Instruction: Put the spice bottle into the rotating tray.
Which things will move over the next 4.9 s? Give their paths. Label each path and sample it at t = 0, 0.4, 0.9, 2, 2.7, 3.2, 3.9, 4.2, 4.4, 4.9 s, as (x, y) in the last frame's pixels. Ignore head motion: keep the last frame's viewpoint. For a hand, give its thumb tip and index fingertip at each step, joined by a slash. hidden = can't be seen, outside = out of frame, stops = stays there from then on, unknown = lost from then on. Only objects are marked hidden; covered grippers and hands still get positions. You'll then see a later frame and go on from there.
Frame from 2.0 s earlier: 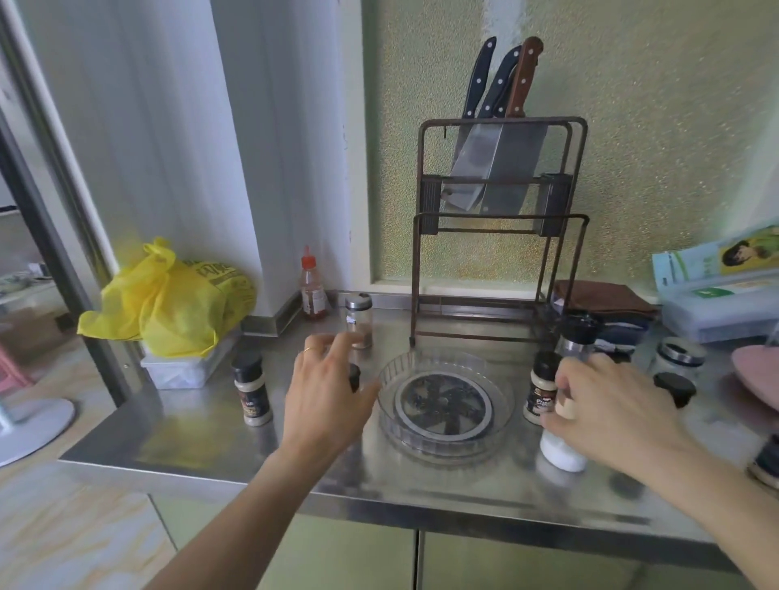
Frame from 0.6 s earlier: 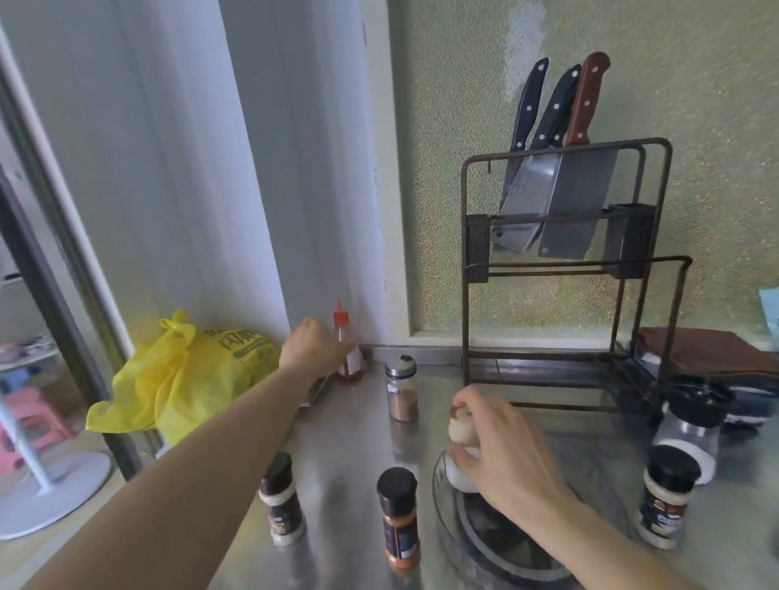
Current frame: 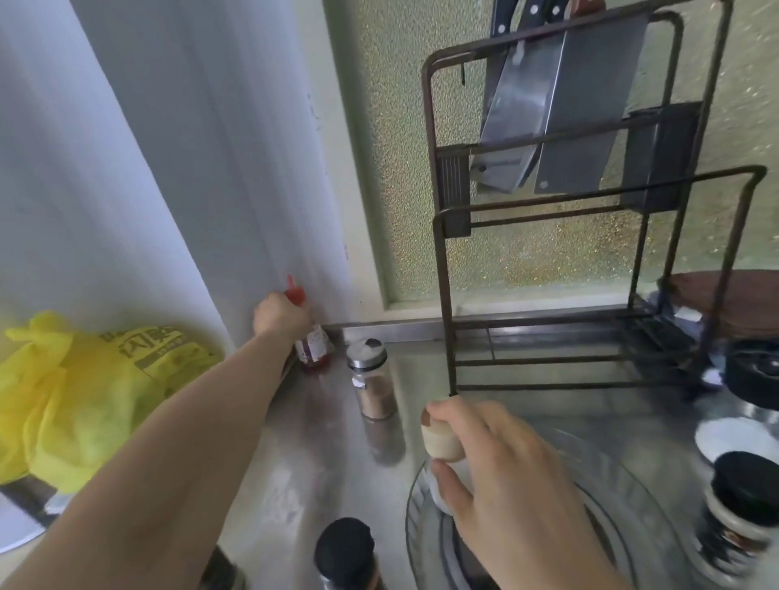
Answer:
white shaker with beige cap: (443, 460) (448, 470) (508, 508) stops
sauce bottle with red nozzle: (308, 333) (309, 267) (540, 376) (570, 464) stops
salt grinder with black top: (745, 408) (745, 408) (745, 408) (745, 408) outside outside outside outside outside outside
left hand: (310, 309)/(295, 314) (314, 225)/(293, 223) (560, 322)/(512, 299) outside outside outside (504, 527)/(519, 414) (466, 541)/(474, 430) (445, 535)/(462, 427) (338, 423)/(360, 384)
right hand: (430, 493)/(427, 437) (433, 462)/(430, 410) outside outside outside outside (567, 567)/(584, 447) outside/(517, 519) outside/(501, 544) outside/(488, 571)

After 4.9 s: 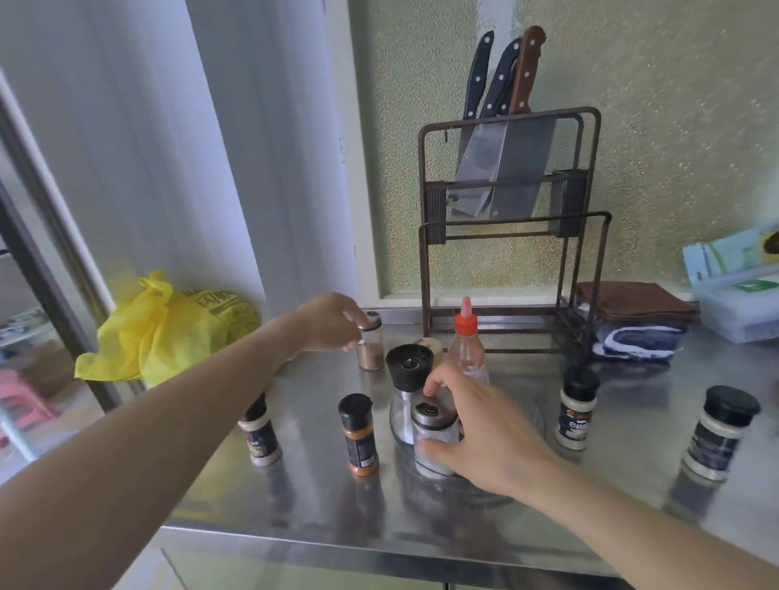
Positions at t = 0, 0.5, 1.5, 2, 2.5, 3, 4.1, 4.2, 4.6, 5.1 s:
steel-lidded glass shaker of white powder: (435, 437) (420, 358) stops
steel-lidded glass shaker of brown powder: (369, 342) (371, 341) (546, 420) (528, 467) (499, 477) stops
black-capped spice bottle with red and black label: (576, 410) (576, 410) (576, 410) (576, 410) (576, 410) hidden (462, 454) (460, 453) (443, 439) (423, 424)
black-capped bottle of pale spice with dark label: (718, 435) (718, 435) (718, 435) (718, 435) (718, 435) (709, 439) (493, 437) (491, 439) (454, 438) (454, 438)
left hand: (353, 344)/(366, 326) (380, 339)/(376, 305) (534, 402)/(536, 353) (492, 453)/(498, 389) (514, 438)/(506, 369) (582, 405)/(590, 376) (480, 433)/(475, 396) (479, 435)/(477, 395) (565, 419)/(557, 371) outside
right hand: (419, 442)/(430, 392) (473, 440)/(475, 391) (563, 505)/(565, 456) (531, 482)/(519, 455) (563, 460)/(555, 423) (706, 414)/(708, 389) (493, 432)/(494, 396) (489, 434)/(490, 393) (608, 418)/(615, 367) outside

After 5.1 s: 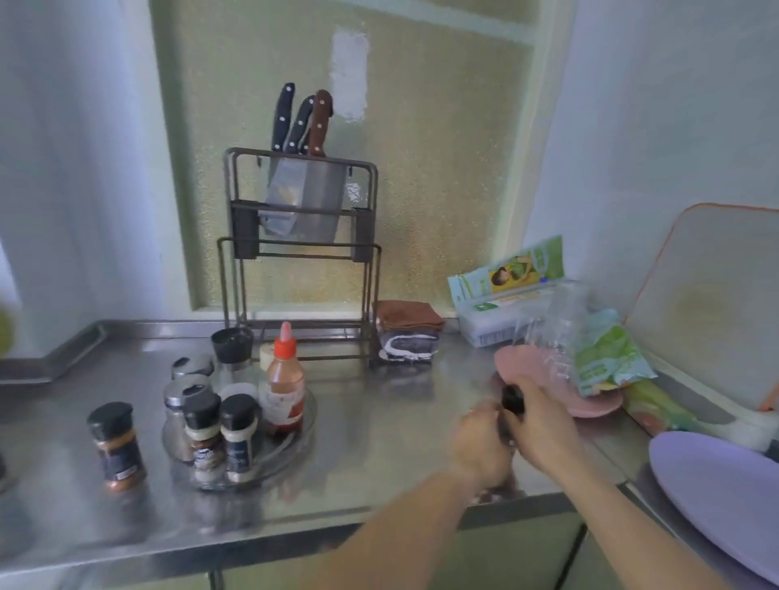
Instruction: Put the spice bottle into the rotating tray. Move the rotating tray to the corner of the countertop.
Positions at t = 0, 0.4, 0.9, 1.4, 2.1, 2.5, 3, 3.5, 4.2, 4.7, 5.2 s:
white shaker with beige cap: (267, 362) (267, 362) (267, 362) (267, 362) (267, 362) (267, 362) (267, 362) (267, 362) (267, 362) (214, 334) (145, 289)
sauce bottle with red nozzle: (284, 386) (284, 386) (284, 386) (284, 386) (284, 386) (284, 386) (284, 386) (284, 386) (284, 386) (239, 357) (167, 302)
salt grinder with black top: (235, 362) (235, 362) (235, 362) (235, 362) (235, 362) (235, 362) (235, 362) (235, 362) (235, 362) (184, 327) (111, 284)
steel-lidded glass shaker of white powder: (192, 371) (192, 371) (192, 371) (192, 371) (192, 371) (192, 371) (192, 371) (192, 371) (192, 371) (145, 344) (76, 297)
steel-lidded glass shaker of brown powder: (183, 417) (183, 417) (183, 417) (183, 417) (183, 417) (183, 417) (183, 417) (183, 417) (183, 417) (70, 361) (50, 312)
black-capped spice bottle with red and black label: (206, 437) (206, 437) (206, 437) (206, 437) (206, 437) (206, 437) (206, 437) (206, 437) (206, 437) (164, 413) (98, 350)
black-capped bottle of pale spice with dark label: (240, 438) (240, 438) (240, 438) (240, 438) (240, 438) (240, 438) (240, 438) (240, 438) (240, 438) (209, 419) (135, 355)
black-capped bottle of brown spice: (509, 415) (371, 381) (248, 421) (244, 421) (240, 422) (240, 422) (240, 422) (240, 422) (240, 422) (219, 395) (154, 335)
black-capped bottle of orange spice: (117, 448) (117, 448) (117, 448) (117, 448) (83, 442) (220, 321) (250, 370) (253, 373) (258, 377) (222, 354) (144, 306)
black-capped bottle of white spice with dark label: outside outside outside outside outside (173, 293) (221, 363) (234, 377) (228, 381) (190, 362) (115, 310)
clear round rotating tray: (241, 437) (241, 437) (241, 437) (241, 437) (241, 437) (241, 437) (241, 437) (241, 437) (231, 445) (203, 425) (130, 361)
left hand: (502, 438)/(497, 416) (350, 424)/(365, 377) (245, 469)/(256, 423) (56, 412)/(52, 382) (8, 403)/(5, 363) (185, 295)/(188, 259) (219, 372)/(221, 341) (229, 386)/(228, 364) (162, 440)/(164, 419) (138, 419)/(160, 416) (70, 361)/(89, 358)
right hand: (505, 415)/(511, 391) (368, 385)/(378, 351) (246, 421)/(251, 388) (149, 421)/(152, 382) (83, 423)/(79, 391) (215, 303)/(207, 287) (246, 352)/(242, 340) (246, 372)/(242, 356) (285, 441)/(298, 421) (267, 407)/(259, 391) (185, 342)/(181, 345)

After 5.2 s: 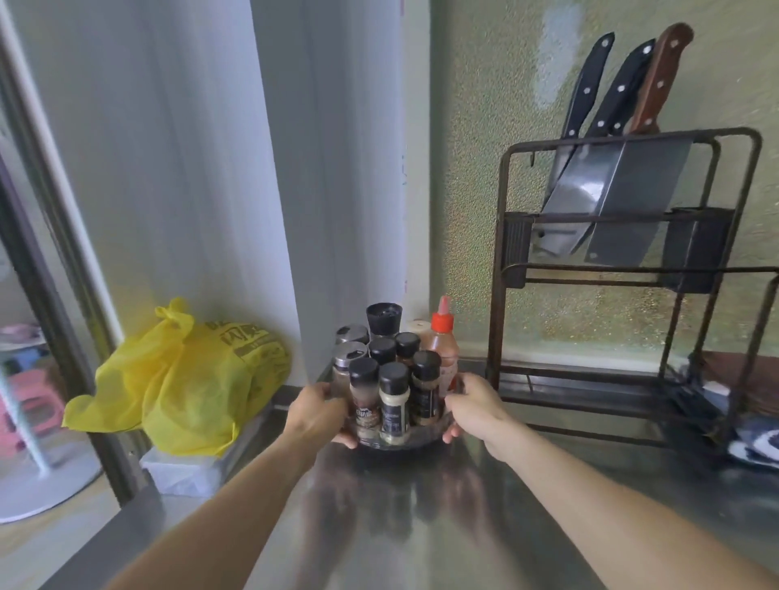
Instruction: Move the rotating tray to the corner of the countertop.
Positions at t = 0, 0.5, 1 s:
white shaker with beige cap: (419, 331) (410, 338) (419, 353)
sauce bottle with red nozzle: (441, 349) (433, 354) (441, 371)
salt grinder with black top: (383, 322) (379, 332) (386, 343)
steel-lidded glass shaker of white powder: (352, 337) (351, 345) (354, 356)
steel-lidded glass shaker of brown powder: (347, 365) (346, 372) (348, 384)
black-capped bottle of orange spice: (407, 347) (402, 353) (407, 363)
left hand: (343, 406)/(356, 402) (341, 414)/(350, 405) (368, 443)/(356, 429)
right hand: (447, 394)/(440, 395) (444, 394)/(433, 395) (484, 457)/(498, 445)

